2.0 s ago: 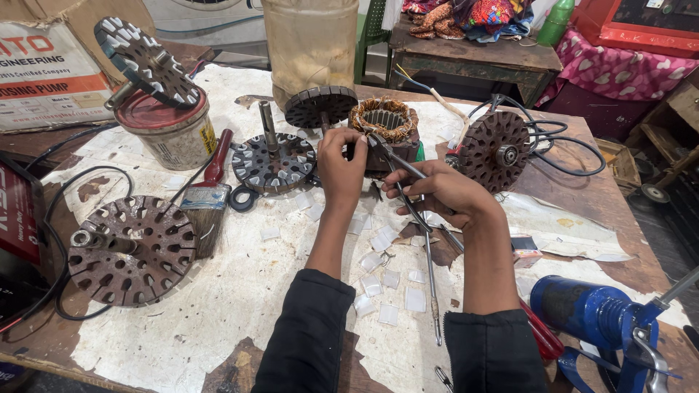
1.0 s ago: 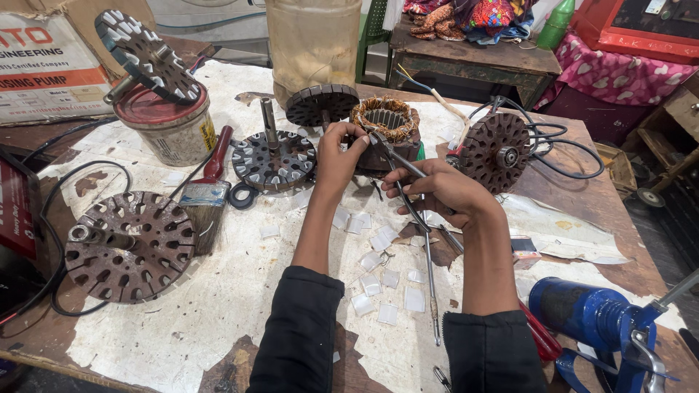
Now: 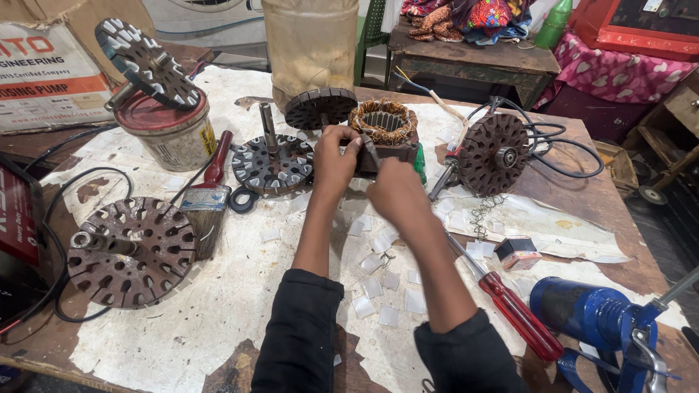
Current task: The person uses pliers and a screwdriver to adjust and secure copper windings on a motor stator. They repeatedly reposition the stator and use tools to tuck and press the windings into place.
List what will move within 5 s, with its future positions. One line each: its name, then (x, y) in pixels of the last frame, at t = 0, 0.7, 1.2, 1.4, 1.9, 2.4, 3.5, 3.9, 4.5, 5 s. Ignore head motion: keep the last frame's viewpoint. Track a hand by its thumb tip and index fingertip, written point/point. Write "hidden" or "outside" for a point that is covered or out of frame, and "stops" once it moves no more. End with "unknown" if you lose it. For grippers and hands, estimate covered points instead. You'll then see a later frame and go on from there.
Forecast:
dark metal pliers: (374, 156) (358, 173) (421, 130) (420, 139) (415, 151) (416, 151) (413, 152) (414, 150) (414, 164) (399, 173)
left hand: (357, 141)/(354, 140) (334, 129)/(336, 119) (368, 141)/(366, 134) (371, 142)/(365, 135) (377, 146)/(366, 139) (381, 150)/(368, 143) (377, 146)/(369, 146) (373, 148)/(367, 142) (373, 144)/(366, 145) (367, 142)/(363, 143)
right hand: (384, 185)/(387, 184) (366, 193)/(358, 195) (417, 165)/(403, 147) (414, 169)/(403, 152) (398, 177)/(393, 168) (397, 179)/(393, 171) (393, 180)/(389, 172) (396, 180)/(390, 168) (422, 198)/(406, 189) (411, 202)/(394, 197)

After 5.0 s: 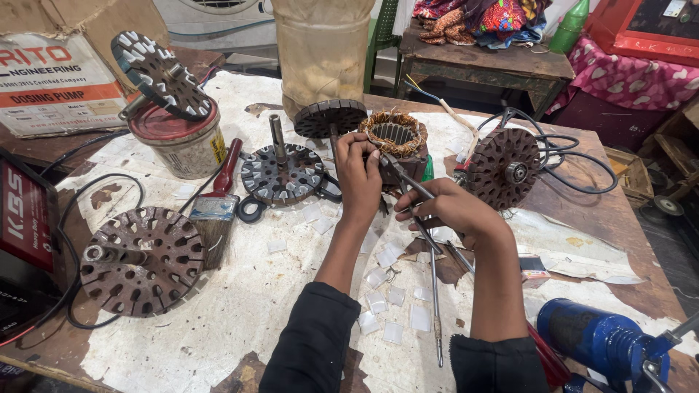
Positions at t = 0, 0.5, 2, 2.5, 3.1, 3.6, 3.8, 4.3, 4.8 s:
dark metal pliers: (406, 183) (397, 178) (417, 161) (423, 158) (434, 153) (429, 156) stops
left hand: (375, 151)/(372, 152) (368, 154)/(371, 148) (413, 168)/(359, 124) (406, 172)/(358, 121) (389, 135)/(383, 140) (376, 104)/(377, 122) (383, 122)/(379, 108) (383, 141)/(382, 136) (389, 134)/(385, 131)
right hand: (418, 213)/(401, 207) (406, 206)/(389, 197) (433, 199)/(424, 184) (436, 199)/(434, 179) (447, 197)/(443, 177) (443, 196)/(438, 179) (444, 198)/(435, 179) (444, 196)/(440, 187) (447, 197)/(440, 185)

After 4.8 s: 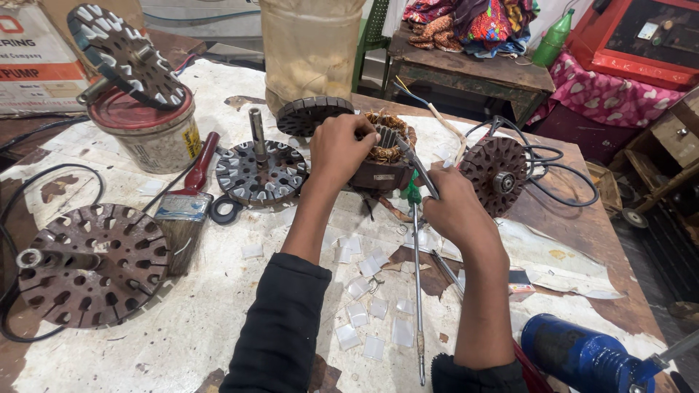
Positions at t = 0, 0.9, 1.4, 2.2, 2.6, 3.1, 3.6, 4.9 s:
dark metal pliers: (416, 163) (409, 166) (415, 165) (415, 154) (393, 155) (389, 152) (388, 158) (395, 150)
left hand: (376, 136)/(372, 133) (370, 167)/(376, 144) (370, 168)/(373, 149) (370, 171)/(370, 150) (372, 169)/(371, 145) (376, 172)/(375, 143) (375, 174)/(369, 143) (383, 168)/(379, 139)
right hand: (432, 204)/(426, 191) (414, 199)/(407, 187) (418, 201)/(412, 184) (409, 191)/(406, 183) (389, 183)/(392, 173) (384, 183)/(400, 173) (379, 183)/(414, 155) (386, 176)/(419, 151)

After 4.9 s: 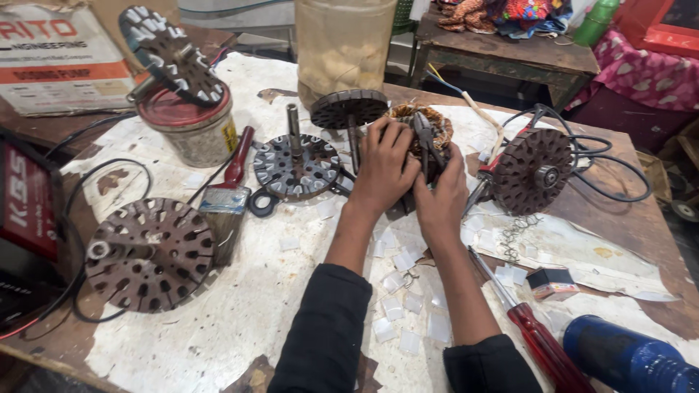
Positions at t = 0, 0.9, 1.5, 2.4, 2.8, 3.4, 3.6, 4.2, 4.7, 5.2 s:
dark metal pliers: (427, 142) (431, 146) (431, 149) (432, 143) (434, 143) (431, 143) (432, 142) (435, 140) (445, 138) (450, 137)
left hand: (415, 160)/(410, 131) (421, 159)/(414, 135) (423, 162)/(414, 137) (424, 155)/(412, 138) (426, 156)/(414, 141) (424, 154)/(412, 135) (426, 153)/(412, 133) (423, 151)/(413, 138) (429, 150)/(418, 137) (429, 147)/(418, 136)
right hand: (417, 169)/(452, 142) (421, 171)/(454, 145) (422, 175)/(455, 149) (422, 170)/(455, 142) (423, 170)/(454, 142) (421, 168)/(454, 141) (421, 169)/(453, 140) (431, 169)/(455, 138) (442, 160)/(458, 139) (444, 157)/(455, 141)

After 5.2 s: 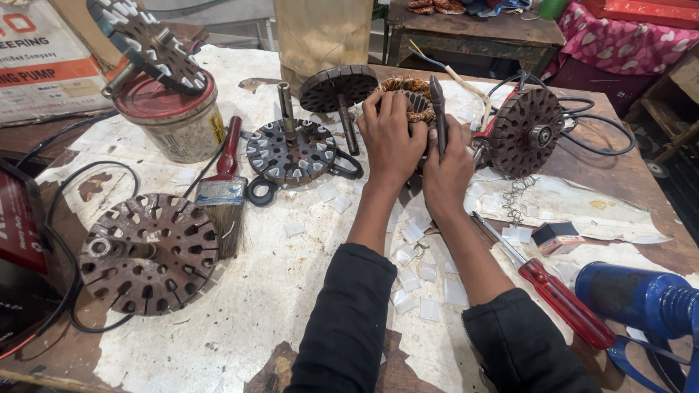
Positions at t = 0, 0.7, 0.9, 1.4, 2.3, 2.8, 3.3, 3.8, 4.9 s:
dark metal pliers: (439, 110) (429, 114) (429, 115) (429, 111) (401, 128) (402, 127) (401, 126) (457, 112) (426, 118)
left hand: (420, 122)/(408, 112) (418, 123)/(407, 110) (416, 123)/(405, 109) (416, 126)/(394, 88) (384, 118)/(362, 103) (384, 119)/(362, 103) (387, 117)/(366, 103) (390, 109)/(364, 103) (369, 114)/(373, 89)
right hand: (435, 131)/(444, 114) (428, 140)/(453, 111) (428, 141)/(451, 112) (421, 133)/(449, 111) (399, 147)/(443, 105) (398, 147)/(442, 105) (403, 147)/(442, 105) (438, 124)/(467, 114) (392, 152)/(449, 109)

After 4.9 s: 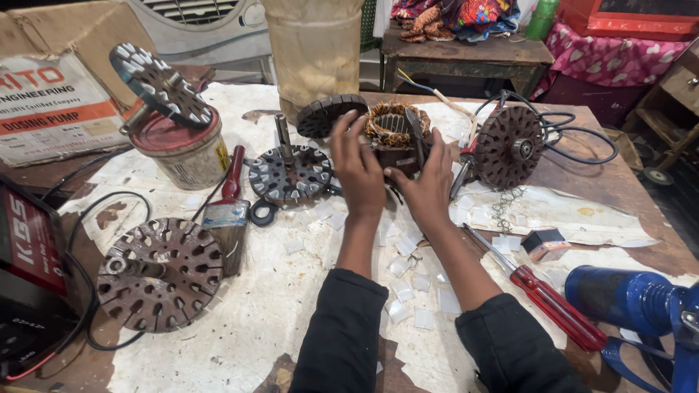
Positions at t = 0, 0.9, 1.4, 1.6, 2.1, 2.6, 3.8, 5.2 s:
dark metal pliers: (417, 138) (420, 133) (423, 134) (423, 135) (425, 134) (420, 138) (420, 150) (418, 154)
left hand: (363, 136)/(364, 113) (355, 128)/(317, 106) (402, 148)/(404, 126) (403, 150)/(403, 131) (409, 148)/(407, 130) (407, 147)/(399, 134) (406, 158)/(401, 143) (403, 162)/(400, 148)
right hand: (388, 171)/(438, 128) (388, 169)/(434, 127) (404, 156)/(435, 128) (406, 156)/(436, 128) (421, 159)/(439, 129) (408, 168)/(432, 132) (418, 171)/(431, 141) (414, 169)/(425, 143)

